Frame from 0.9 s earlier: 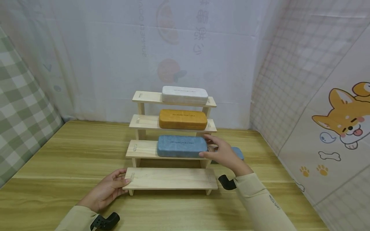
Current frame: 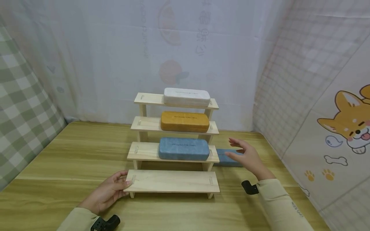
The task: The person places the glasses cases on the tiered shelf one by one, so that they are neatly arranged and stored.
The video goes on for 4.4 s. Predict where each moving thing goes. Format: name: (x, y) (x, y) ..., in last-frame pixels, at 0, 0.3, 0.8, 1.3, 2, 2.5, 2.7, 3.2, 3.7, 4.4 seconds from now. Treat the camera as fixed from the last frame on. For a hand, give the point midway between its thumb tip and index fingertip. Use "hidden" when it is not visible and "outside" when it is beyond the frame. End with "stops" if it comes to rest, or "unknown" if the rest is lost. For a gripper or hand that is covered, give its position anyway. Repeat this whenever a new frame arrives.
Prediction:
blue glasses case: (227, 157) (227, 157) (227, 157) (227, 157) (227, 158) (227, 157) (227, 157) (228, 158) (234, 157) (243, 160)
right hand: (231, 146) (236, 145) (240, 148) (240, 153) (241, 157) (242, 158) (241, 158) (242, 159) (248, 159) (261, 163)

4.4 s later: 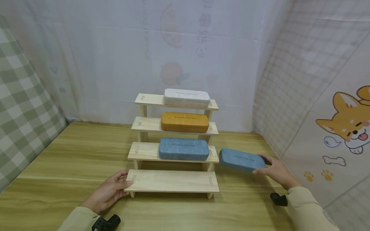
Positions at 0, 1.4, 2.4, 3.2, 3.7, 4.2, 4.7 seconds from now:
blue glasses case: (242, 160) (240, 179) (209, 179) (190, 179) (184, 178) stops
right hand: (260, 163) (260, 180) (227, 180) (208, 178) (202, 178) stops

